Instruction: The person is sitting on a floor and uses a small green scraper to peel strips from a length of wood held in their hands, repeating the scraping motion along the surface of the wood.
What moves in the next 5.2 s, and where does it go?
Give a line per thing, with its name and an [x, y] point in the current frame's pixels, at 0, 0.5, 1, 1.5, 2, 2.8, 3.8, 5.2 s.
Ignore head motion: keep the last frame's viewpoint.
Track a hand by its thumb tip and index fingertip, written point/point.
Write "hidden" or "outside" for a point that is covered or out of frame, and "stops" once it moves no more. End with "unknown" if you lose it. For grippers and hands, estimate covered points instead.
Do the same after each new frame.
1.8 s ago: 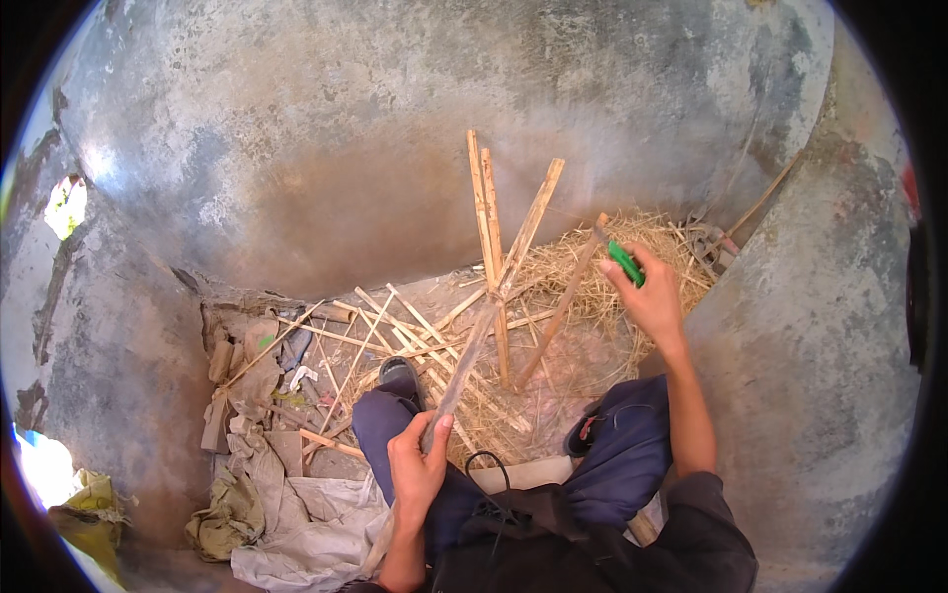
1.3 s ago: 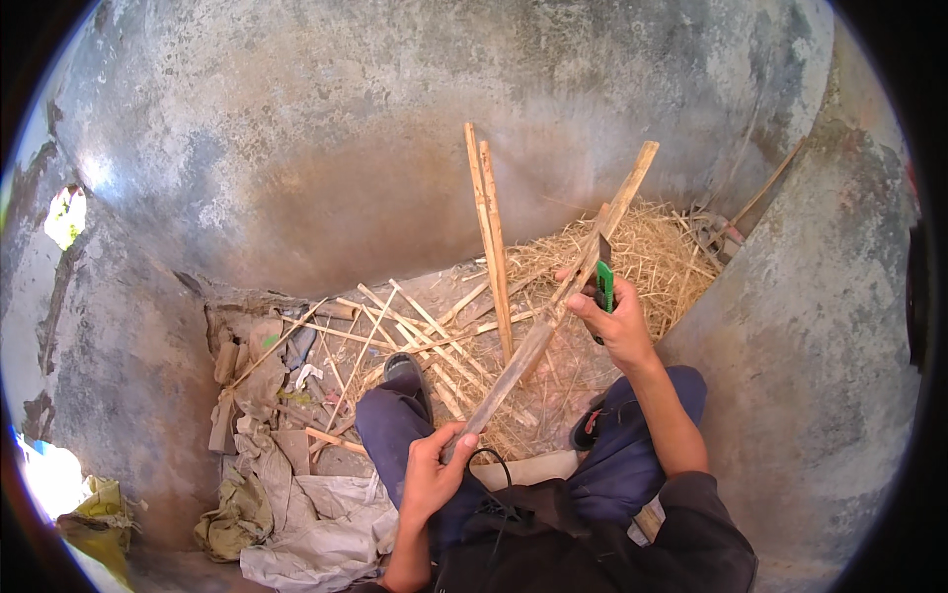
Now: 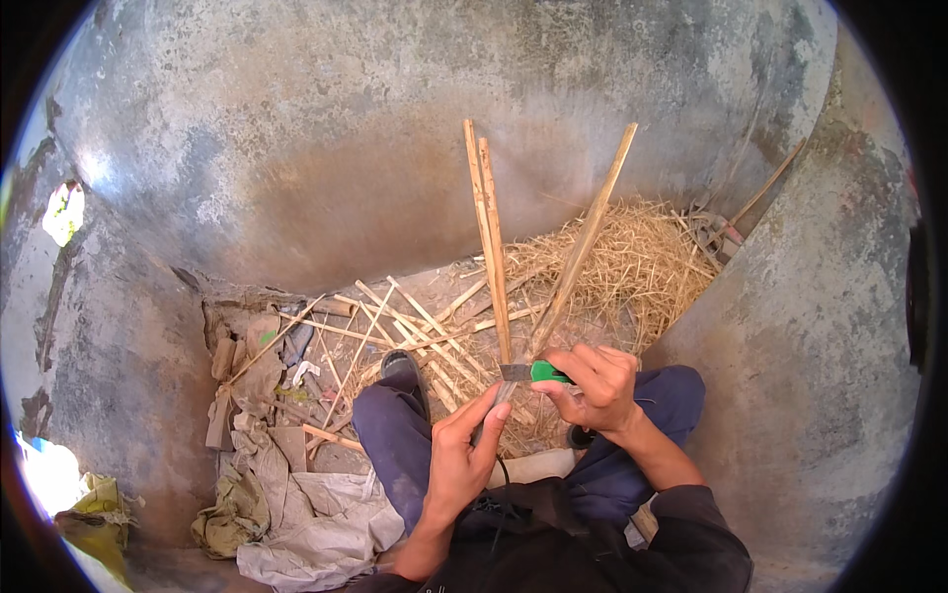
green utility knife scraper: [544, 372] [546, 372] [539, 370] [545, 366] [542, 365] [572, 343] [572, 346] [601, 306]
long flat bamboo strip: [524, 356] [522, 354] [514, 353] [528, 353] [520, 350] [510, 349] [503, 366] [523, 370]
left hand: [505, 409]/[497, 383] [499, 409]/[488, 380] [501, 408]/[484, 386] [505, 411]/[509, 389] [502, 408]/[489, 387] [499, 397]/[481, 377] [492, 407]/[488, 388] [491, 427]/[489, 405]
right hand: [530, 386]/[546, 360] [531, 384]/[549, 358] [527, 384]/[538, 359] [532, 377]/[550, 356] [529, 375]/[548, 357] [531, 359]/[533, 353] [572, 338]/[572, 373] [590, 314]/[598, 293]

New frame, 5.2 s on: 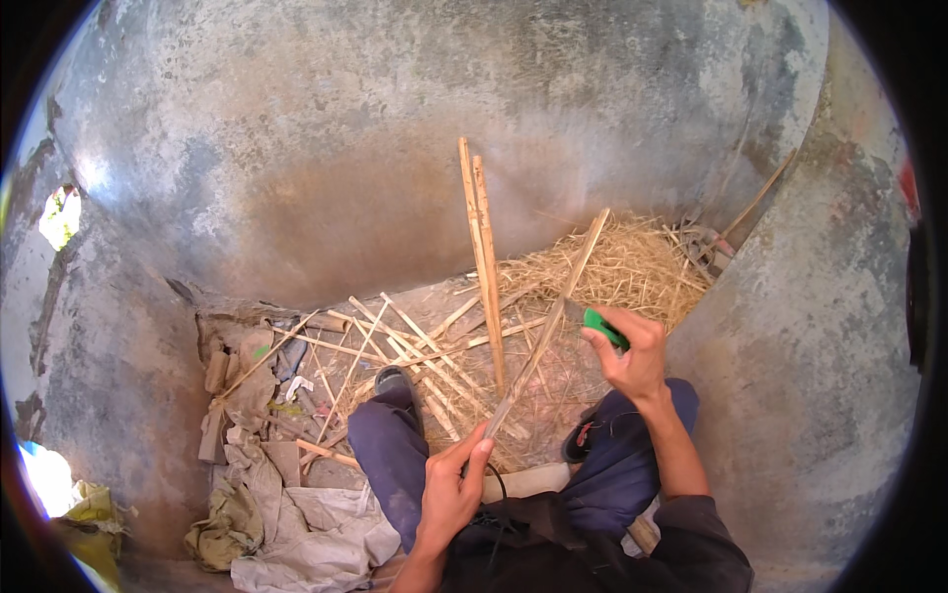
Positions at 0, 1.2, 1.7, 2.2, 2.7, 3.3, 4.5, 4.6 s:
green utility knife scraper: [595, 322] [632, 286] [542, 392] [629, 286] [598, 329] [545, 352] [575, 342] [546, 367]
long flat bamboo strip: [518, 385] [523, 405] [514, 395] [522, 418] [469, 391] [484, 385] stops
left hand: [488, 442]/[486, 421] [488, 460]/[491, 449] [499, 441]/[490, 423] [493, 469]/[487, 453] [445, 446]/[458, 441] [458, 434]/[485, 444] [458, 422]/[463, 416] [469, 424]/[467, 416]
right hand: [584, 331]/[592, 310] [621, 291]/[623, 282] [534, 405]/[541, 383] [619, 288]/[619, 289] [589, 341]/[601, 312] [548, 353]/[536, 360] [564, 350]/[573, 331] [543, 378]/[546, 358]

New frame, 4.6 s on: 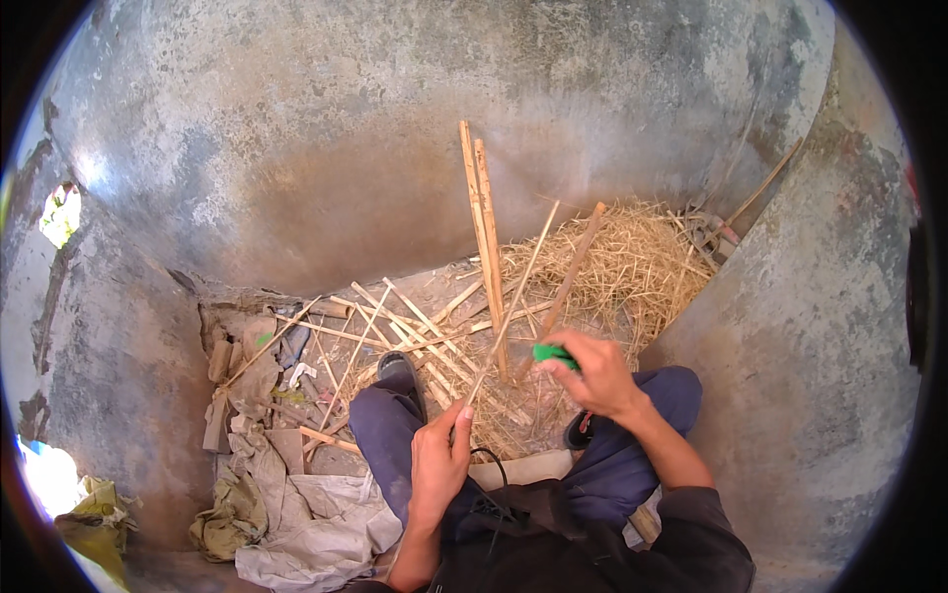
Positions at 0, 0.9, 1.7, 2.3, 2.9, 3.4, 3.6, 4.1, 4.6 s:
green utility knife scraper: [547, 353] [541, 354] [585, 278] [584, 274] [582, 285] [539, 330] [519, 364] [515, 380] [604, 269]
long flat bamboo strip: [486, 368] [507, 382] [502, 393] [479, 377] [503, 375] [487, 365] [491, 356] [497, 362] [497, 387]
left hand: [468, 411]/[467, 402] [484, 431]/[482, 414] [477, 444]/[473, 427] [457, 420]/[480, 430] [479, 399]/[500, 416] [470, 390]/[481, 416] [469, 397]/[470, 420] [485, 406]/[470, 418] [475, 431]/[460, 448]
right hand: [543, 364]/[546, 343] [537, 363]/[542, 346] [579, 284]/[583, 271] [563, 281]/[561, 274] [553, 289]/[550, 296] [534, 341]/[539, 323] [511, 377]/[517, 357] [506, 394]/[515, 371] [587, 280]/[593, 273]

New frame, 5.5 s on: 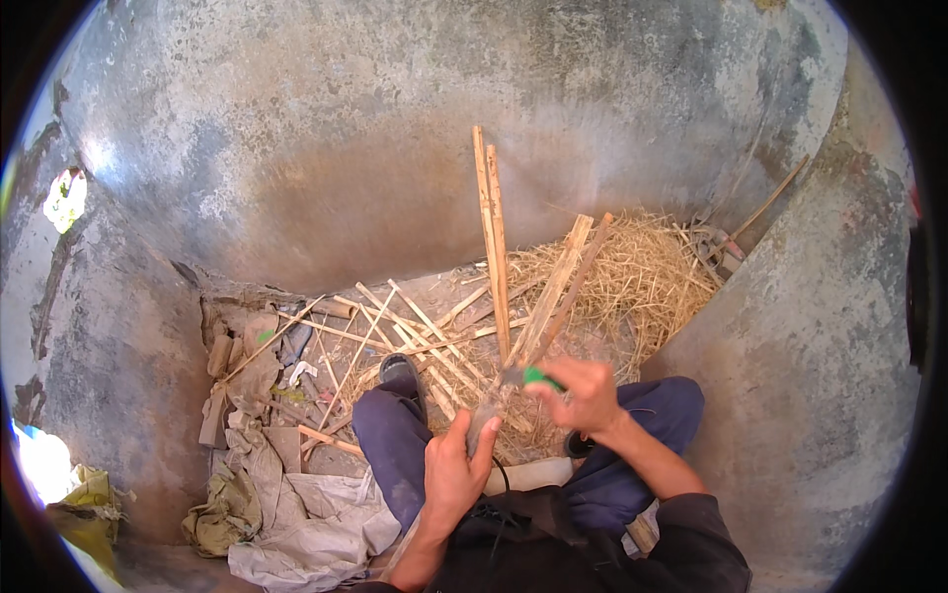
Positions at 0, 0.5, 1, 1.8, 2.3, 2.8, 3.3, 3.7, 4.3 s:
green utility knife scraper: [536, 377] [629, 268] [523, 396] [638, 256] [553, 318] [559, 315] [550, 332] [549, 325] [544, 341]
long flat bamboo strip: [502, 382] [500, 401] [511, 381] [450, 414] [419, 397] [382, 324] [383, 200] [357, 215] [517, 217]
left hand: [495, 422]/[477, 434] [480, 445]/[466, 465] [490, 422]/[485, 438] [435, 430]/[439, 454] [445, 383]/[427, 399] [437, 324]/[434, 296] [498, 352]/[469, 318] [481, 328]/[483, 321] [495, 373]/[480, 375]
right hand: [529, 382]/[540, 365] [624, 270]/[619, 267] [515, 408]/[523, 391] [628, 265]/[634, 256] [536, 339]/[542, 317] [535, 336]/[547, 346] [531, 339]/[514, 337] [535, 320]/[512, 323] [533, 356]/[541, 332]

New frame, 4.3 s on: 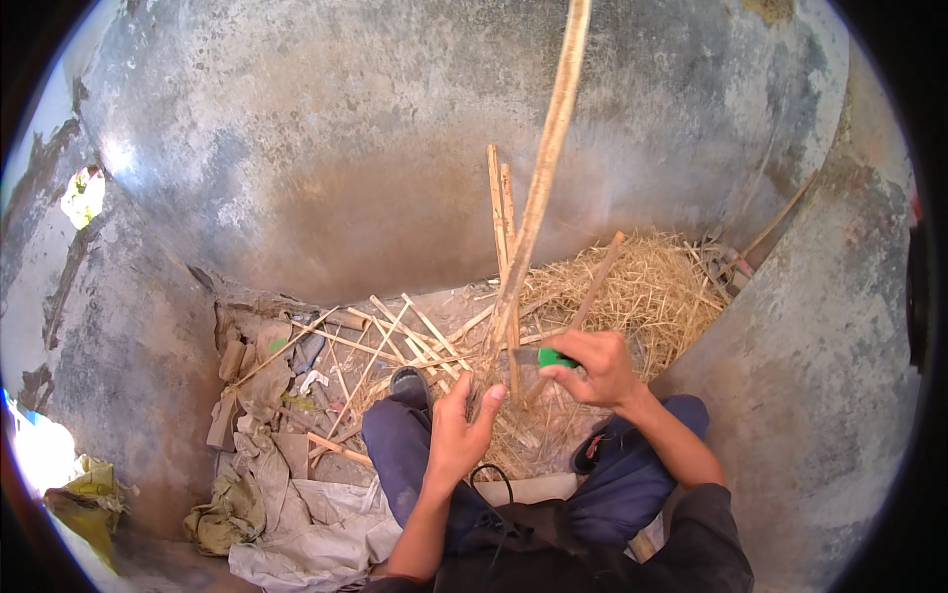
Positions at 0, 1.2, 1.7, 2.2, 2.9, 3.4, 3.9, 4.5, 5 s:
green utility knife scraper: [551, 357] [525, 398] [592, 334] [522, 409] [594, 328] [536, 401] [525, 415] [587, 332] [577, 341]
long flat bamboo strip: [527, 237] [567, 255] [556, 281] [566, 273] [576, 308] [560, 303] [568, 294] [558, 322] [552, 326]
left hand: [502, 387]/[488, 388] [506, 414]/[497, 436] [496, 437]/[487, 460] [507, 423]/[495, 437] [498, 452]/[485, 469] [498, 440]/[484, 457] [501, 431]/[494, 456] [487, 453]/[480, 474] [481, 451]/[476, 447]
right hand: [539, 371]/[548, 348] [520, 411]/[532, 388] [575, 346]/[584, 331] [518, 424]/[523, 401] [587, 333]/[593, 319] [530, 410]/[537, 394] [519, 427]/[529, 408] [578, 339]/[587, 326] [565, 349]/[572, 334]

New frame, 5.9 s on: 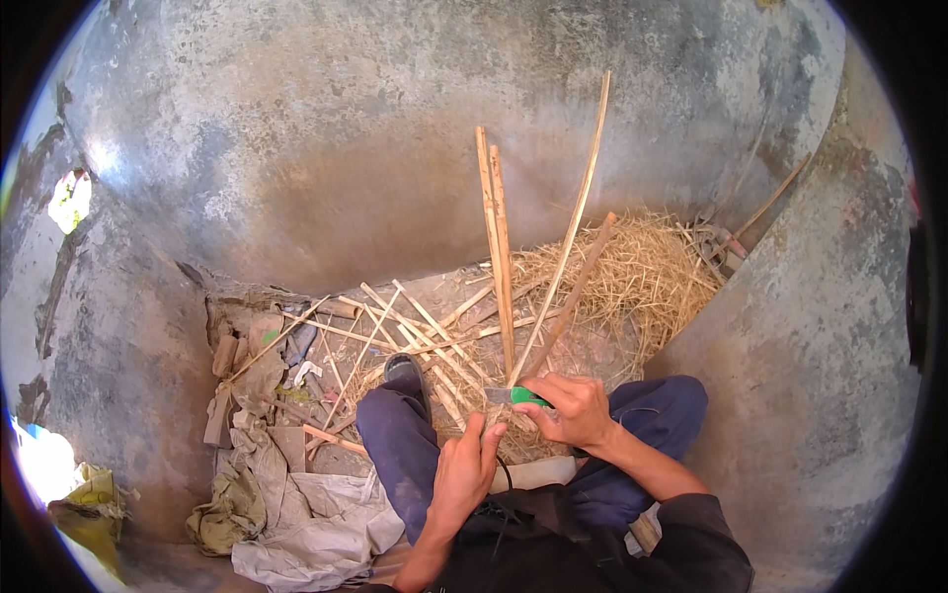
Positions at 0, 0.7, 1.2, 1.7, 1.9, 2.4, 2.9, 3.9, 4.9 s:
green utility knife scraper: [521, 396] [584, 315] [571, 339] [551, 368] [532, 393] [528, 397] [536, 379] [560, 347] [553, 250]
long flat bamboo strip: [557, 282] [557, 300] [558, 324] [562, 301] [566, 294] [563, 289] [553, 294] [554, 325] [499, 331]
left hand: [500, 426]/[484, 433] [480, 451]/[466, 458] [494, 435]/[474, 410] [503, 415]/[490, 390] [507, 415]/[499, 400] [507, 414]/[510, 427] [496, 419]/[509, 405] [499, 406]/[497, 380] [467, 425]/[464, 410]
right hand: [518, 409]/[524, 387] [573, 325]/[579, 307] [539, 353]/[536, 353] [538, 382]/[546, 365] [523, 407]/[531, 384] [521, 410]/[533, 386] [529, 391]/[539, 368] [552, 356]/[562, 337] [550, 252]/[554, 245]

